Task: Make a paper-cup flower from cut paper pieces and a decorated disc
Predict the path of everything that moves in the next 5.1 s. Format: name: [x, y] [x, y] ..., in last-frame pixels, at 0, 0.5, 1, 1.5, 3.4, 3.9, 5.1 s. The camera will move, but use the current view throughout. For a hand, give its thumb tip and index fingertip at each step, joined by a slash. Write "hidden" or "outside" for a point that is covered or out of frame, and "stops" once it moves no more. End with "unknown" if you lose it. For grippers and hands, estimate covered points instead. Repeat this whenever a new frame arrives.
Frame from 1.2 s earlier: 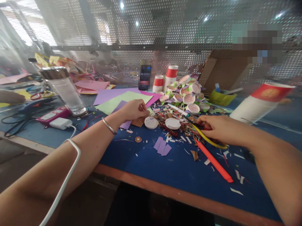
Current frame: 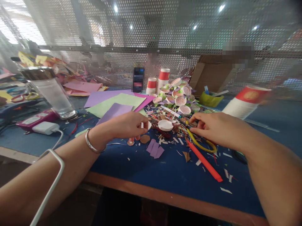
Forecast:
small brown cardboard disc: [145, 139] [145, 140] [144, 139] [152, 126] hidden hidden hidden
left hand: [142, 133]/[145, 134] [147, 137]/[147, 136] [145, 140]/[144, 138] [152, 130]/[154, 128] [146, 118]/[144, 116] [145, 115]/[145, 111] [148, 110]/[148, 108]
right hand: [190, 128]/[190, 126] [166, 136]/[166, 136] [171, 126]/[171, 129] [179, 120]/[178, 123] [181, 118]/[183, 121] [202, 104]/[200, 105] [220, 105]/[220, 106]

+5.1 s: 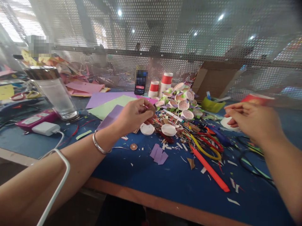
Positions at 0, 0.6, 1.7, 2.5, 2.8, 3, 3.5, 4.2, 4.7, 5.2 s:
small brown cardboard disc: hidden hidden [160, 124] [167, 126] [173, 128] [173, 125] [175, 124] [173, 127] stops
white paper cup bottom: [168, 130] [168, 130] [169, 130] [172, 118] [173, 119] [171, 119] [171, 121] [171, 122] [171, 124] [170, 126]
left hand: [153, 114]/[153, 112] [152, 109]/[151, 110] [161, 119]/[158, 120] [170, 120]/[163, 121] [175, 124]/[169, 125] [170, 117]/[170, 124] [171, 123]/[165, 115] [169, 126]/[168, 117] [172, 128]/[172, 120] [172, 125]/[169, 120]
right hand: [226, 112]/[225, 112] [233, 111]/[234, 112] [176, 134]/[176, 133] [174, 132]/[175, 126] [171, 132]/[174, 124] [173, 130]/[175, 122] [173, 129]/[178, 124] [175, 130]/[176, 122] [176, 130]/[173, 122] [176, 132]/[171, 123]

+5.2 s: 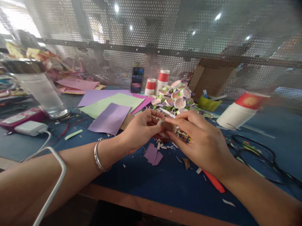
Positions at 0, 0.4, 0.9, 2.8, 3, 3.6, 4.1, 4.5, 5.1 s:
small brown cardboard disc: [167, 126] [166, 127] [167, 127] [151, 110] [151, 111] [153, 114] [152, 113] [154, 118] [154, 118]
white paper cup bottom: [165, 124] [166, 127] [168, 128] [150, 111] [151, 111] [153, 114] [152, 114] [154, 118] [157, 127]
blue hot glue gun: hidden hidden hidden [210, 122] [214, 117] [235, 90] [215, 105] [207, 111] [210, 109]
left hand: [167, 124]/[164, 118] [168, 126]/[164, 118] [168, 127]/[168, 119] [152, 111]/[147, 104] [152, 113]/[147, 103] [156, 116]/[154, 107] [152, 115]/[149, 102] [155, 120]/[157, 111] [158, 132]/[164, 128]
right hand: [170, 131]/[166, 121] [172, 126]/[169, 117] [168, 127]/[167, 119] [210, 124]/[218, 135] unknown

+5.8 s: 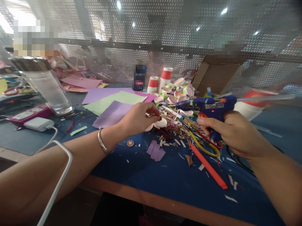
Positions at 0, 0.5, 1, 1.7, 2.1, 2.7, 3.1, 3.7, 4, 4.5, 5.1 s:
blue hot glue gun: [214, 106] [210, 112] [205, 114] [205, 114] [204, 114] [208, 111] [207, 115] [211, 127] stops
small purple paper strip: [160, 154] [160, 154] [160, 154] [160, 154] [160, 154] [160, 154] [160, 154] [160, 154] [160, 154] [160, 154] [167, 155]
small purple paper strip: [151, 148] [151, 148] [151, 148] [151, 148] [151, 148] [151, 148] [151, 148] [151, 148] [151, 148] [153, 151] [159, 155]
right hand: [195, 118]/[208, 133] [194, 122]/[201, 131] [193, 123]/[195, 128] [193, 123]/[192, 128] [194, 124]/[197, 131] [197, 120]/[210, 130] [200, 119]/[211, 128] [166, 142]/[163, 141] [156, 149]/[147, 146] [161, 149]/[156, 151] [163, 144]/[158, 143]

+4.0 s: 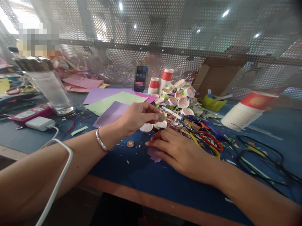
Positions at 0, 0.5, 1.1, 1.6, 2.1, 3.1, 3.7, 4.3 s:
small brown cardboard disc: [161, 117] [160, 117] [160, 118] [162, 119] [163, 122] [165, 125] hidden hidden
small purple paper strip: [154, 154] [155, 152] [160, 154] [159, 155] [169, 129] [172, 128] [169, 131] [171, 130]
small purple paper strip: [158, 159] [158, 159] [168, 156] [168, 161] [167, 166] stops
small purple paper strip: [151, 151] [153, 152] [159, 156] stops
left hand: [164, 117]/[161, 114] [160, 115]/[159, 113] [160, 116]/[160, 113] [161, 118]/[161, 116] [162, 121]/[164, 119] [170, 128]/[166, 124] [170, 134]/[168, 129] [172, 132]/[171, 134]
right hand: [157, 150]/[148, 146] [161, 149]/[156, 152] [164, 145]/[158, 144] [162, 148]/[160, 150] [176, 130]/[177, 131] [175, 127]/[178, 129] [167, 134]/[171, 135] [169, 137]/[174, 138]

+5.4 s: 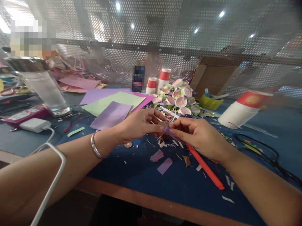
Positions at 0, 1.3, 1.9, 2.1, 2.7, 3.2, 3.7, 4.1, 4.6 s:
small brown cardboard disc: hidden hidden [167, 126] [164, 122] [158, 113] [154, 109] [154, 108] [156, 111] [156, 113]
blue hot glue gun: [208, 129] [208, 129] [208, 129] [208, 129] [208, 129] [208, 129] [215, 108] [224, 96] [206, 109]
small purple paper strip: [167, 130] hidden [160, 118] [156, 114] [146, 107] [142, 104] [142, 104] [144, 107] [146, 107]
left hand: [166, 129]/[166, 122] [163, 125]/[177, 124] [169, 129]/[169, 124] [163, 125]/[163, 123] [156, 114]/[153, 112] [153, 110]/[150, 109] [152, 110]/[149, 109] [154, 111]/[154, 112] [155, 112]/[152, 113]
right hand: [166, 133]/[168, 135] [171, 124]/[173, 136] [167, 127]/[171, 132] [166, 131]/[169, 134] [196, 125]/[198, 126] [204, 129]/[211, 127] [214, 115]/[224, 118] [215, 106]/[231, 113] [192, 122]/[204, 133]

